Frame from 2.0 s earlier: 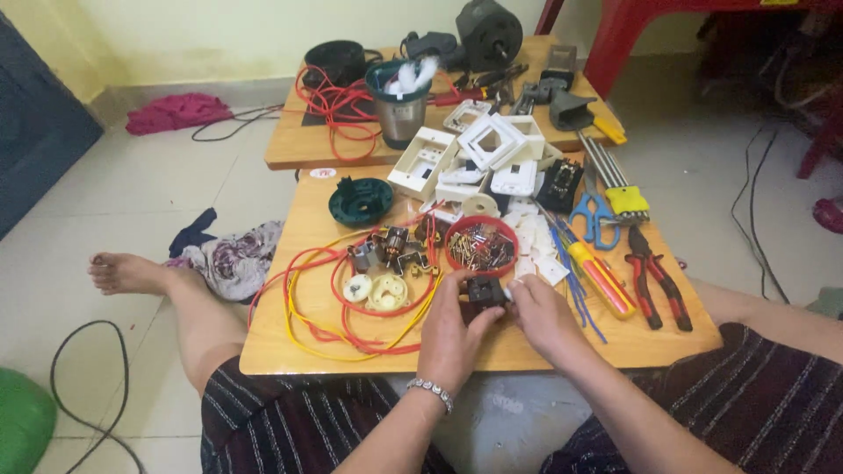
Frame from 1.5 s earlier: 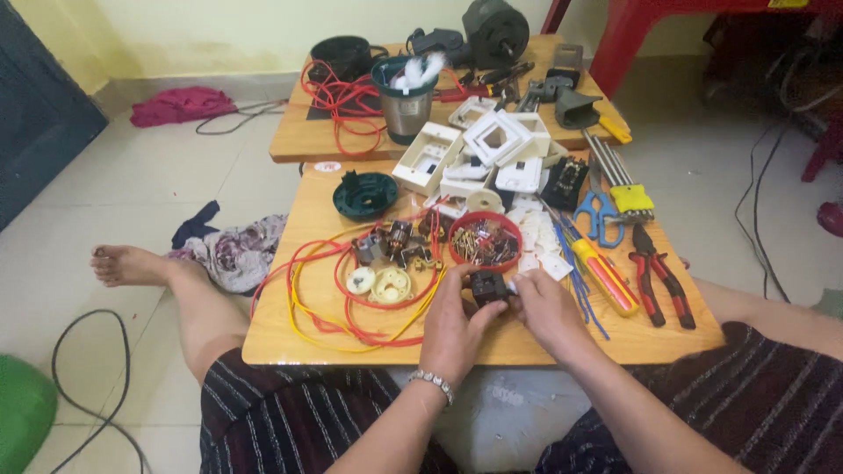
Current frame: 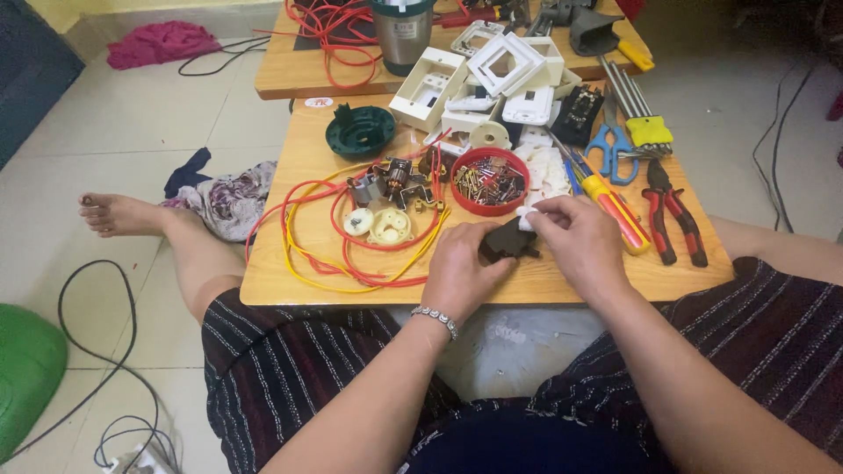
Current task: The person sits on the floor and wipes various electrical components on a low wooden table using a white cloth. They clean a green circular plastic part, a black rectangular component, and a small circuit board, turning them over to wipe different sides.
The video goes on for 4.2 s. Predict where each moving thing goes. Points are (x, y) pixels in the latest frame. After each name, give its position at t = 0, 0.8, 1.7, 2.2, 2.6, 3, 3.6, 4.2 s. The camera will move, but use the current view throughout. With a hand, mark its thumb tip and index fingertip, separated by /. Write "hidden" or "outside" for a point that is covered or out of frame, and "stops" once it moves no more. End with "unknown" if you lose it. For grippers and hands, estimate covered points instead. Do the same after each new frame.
black rectangular switch block: (507, 240) (491, 249) (491, 247) (492, 250) (494, 245) (504, 235) (502, 225) (491, 227)
small white wiping cloth: (526, 217) (496, 241) (501, 233) (498, 229) (505, 234) (523, 212) (530, 207) (486, 234)
left hand: (511, 267)/(499, 229) (508, 265)/(496, 234) (507, 262)/(496, 230) (510, 263)/(497, 235) (514, 264)/(499, 230) (506, 258)/(503, 214) (501, 250)/(496, 219) (498, 247)/(492, 215)
right hand: (533, 222)/(537, 211) (501, 239)/(503, 235) (509, 242)/(510, 235) (503, 237)/(506, 234) (513, 243)/(516, 236) (521, 224)/(527, 213) (530, 214)/(534, 205) (486, 245)/(489, 233)

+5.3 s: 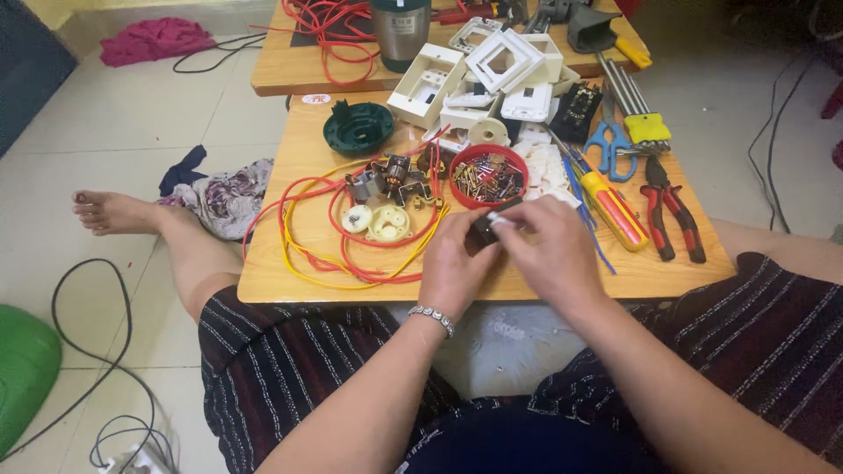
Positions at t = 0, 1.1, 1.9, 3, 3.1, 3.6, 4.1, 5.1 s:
small white wiping cloth: (498, 221) (519, 212) (528, 202) (515, 222) (518, 221) (527, 213) (533, 207) hidden
right hand: (501, 232)/(506, 221) (519, 221)/(524, 212) (526, 211)/(527, 196) (502, 228)/(504, 216) (509, 225)/(510, 215) (517, 218)/(519, 207) (517, 210)/(522, 200) (525, 213)/(526, 206)

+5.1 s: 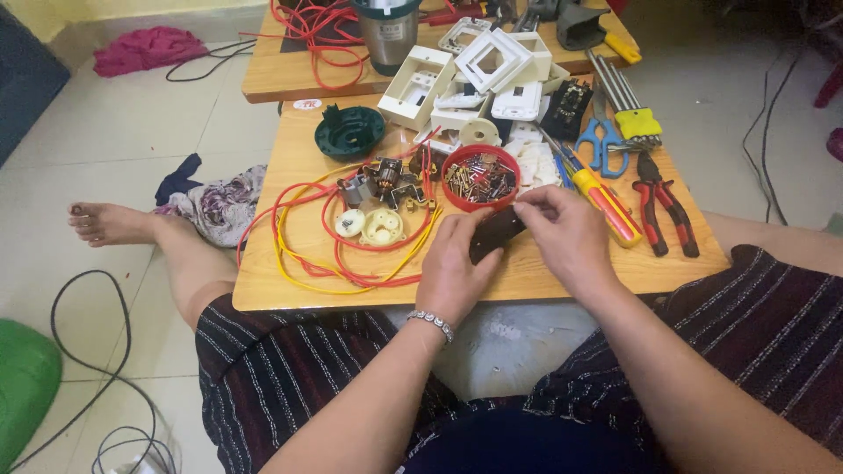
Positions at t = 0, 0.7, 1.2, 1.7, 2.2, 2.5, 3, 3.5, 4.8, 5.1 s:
black rectangular switch block: (495, 233) (488, 238) (465, 226) (468, 226) (489, 233) (482, 228) (487, 229) (486, 228) (478, 232) (476, 237)
small white wiping cloth: hidden (503, 221) (488, 219) (486, 214) (506, 216) (504, 219) (504, 214) (509, 215) (500, 223) (488, 222)
left hand: (499, 259)/(491, 211) (501, 257)/(489, 222) (490, 236)/(465, 202) (494, 238)/(468, 196) (500, 258)/(492, 216) (496, 249)/(480, 210) (500, 254)/(486, 212) (503, 248)/(482, 197) (501, 253)/(482, 204) (498, 256)/(483, 212)
right hand: (519, 213)/(520, 205) (504, 218)/(503, 209) (490, 226)/(485, 214) (490, 221)/(488, 208) (506, 221)/(504, 208) (516, 230)/(502, 212) (508, 225)/(502, 209) (516, 221)/(511, 214) (502, 231)/(499, 219) (487, 231)/(486, 219)

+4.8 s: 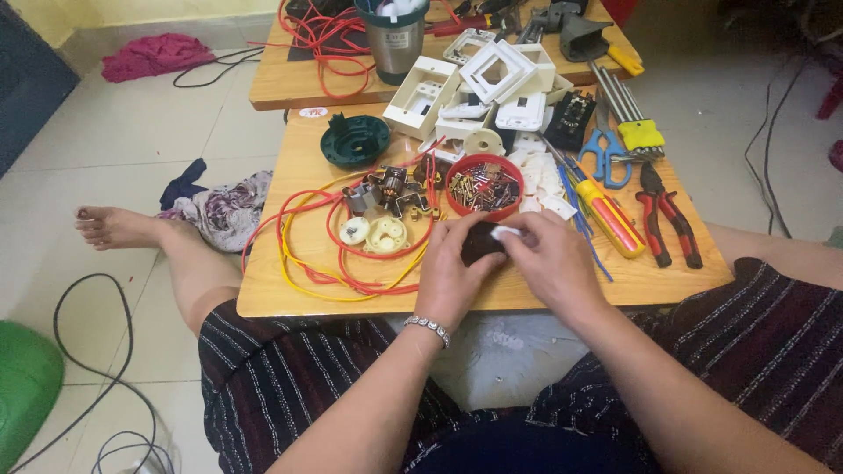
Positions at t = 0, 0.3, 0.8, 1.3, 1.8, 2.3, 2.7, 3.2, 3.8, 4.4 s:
small white wiping cloth: (504, 233) (492, 233) (482, 244) (488, 242) (544, 223) (521, 226) (485, 246) (520, 217) (486, 228) (520, 222)
left hand: (505, 263)/(486, 214) (502, 266)/(487, 223) (497, 261)/(487, 225) (498, 259)/(486, 225) (511, 258)/(484, 223) (513, 269)/(486, 225) (501, 265)/(488, 226) (498, 245)/(485, 228) (500, 258)/(480, 225) (499, 246)/(474, 226)
right hand: (506, 242)/(503, 229) (491, 241)/(490, 229) (482, 254)/(480, 240) (486, 250)/(487, 239) (540, 231)/(548, 224) (523, 233)/(525, 224) (485, 253)/(485, 241) (520, 224)/(525, 214) (487, 235)/(487, 224) (525, 230)/(528, 220)

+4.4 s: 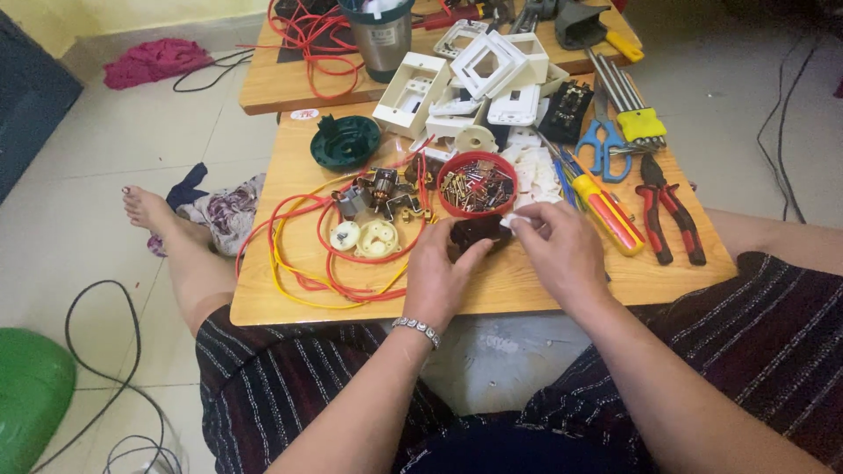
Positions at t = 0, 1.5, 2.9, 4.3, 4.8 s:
small white wiping cloth: (514, 221) (491, 222) (505, 215) (504, 244) (514, 220)
left hand: (491, 246)/(466, 226) (496, 261)/(472, 225) (501, 259)/(471, 229) (479, 230)/(463, 224) (478, 230)/(463, 214)
right hand: (519, 229)/(521, 219) (492, 232)/(493, 221) (508, 227)/(507, 214) (506, 243)/(504, 241) (517, 225)/(519, 211)

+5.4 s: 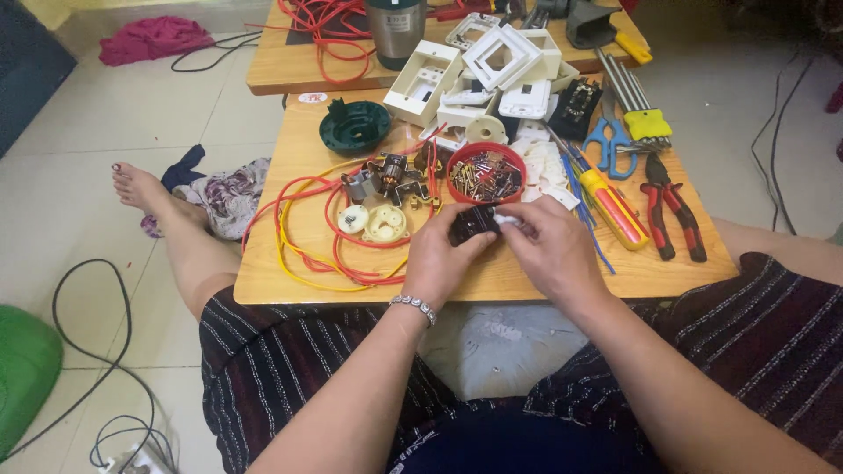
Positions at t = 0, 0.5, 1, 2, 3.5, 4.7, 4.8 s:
black rectangular switch block: (474, 225) (482, 231) (488, 231) (283, 199) (268, 243) stops
small white wiping cloth: (506, 220) (509, 213) (514, 215) (522, 203) hidden (583, 249) (574, 250)
black circuit board with metal contacts: (574, 109) (574, 109) (574, 109) (574, 109) (595, 121) (524, 256) (522, 262)
left hand: (494, 242)/(473, 210) (499, 251)/(477, 218) (498, 255)/(482, 218) (311, 197)/(271, 201) (556, 294)/(559, 269) (518, 268)/(469, 198) (525, 291)/(488, 211)
right hand: (504, 234)/(502, 215) (514, 224)/(510, 212) (522, 221)/(520, 213) (523, 214)/(524, 203) (574, 151)/(611, 181) (571, 233)/(564, 250) (566, 240)/(558, 250)

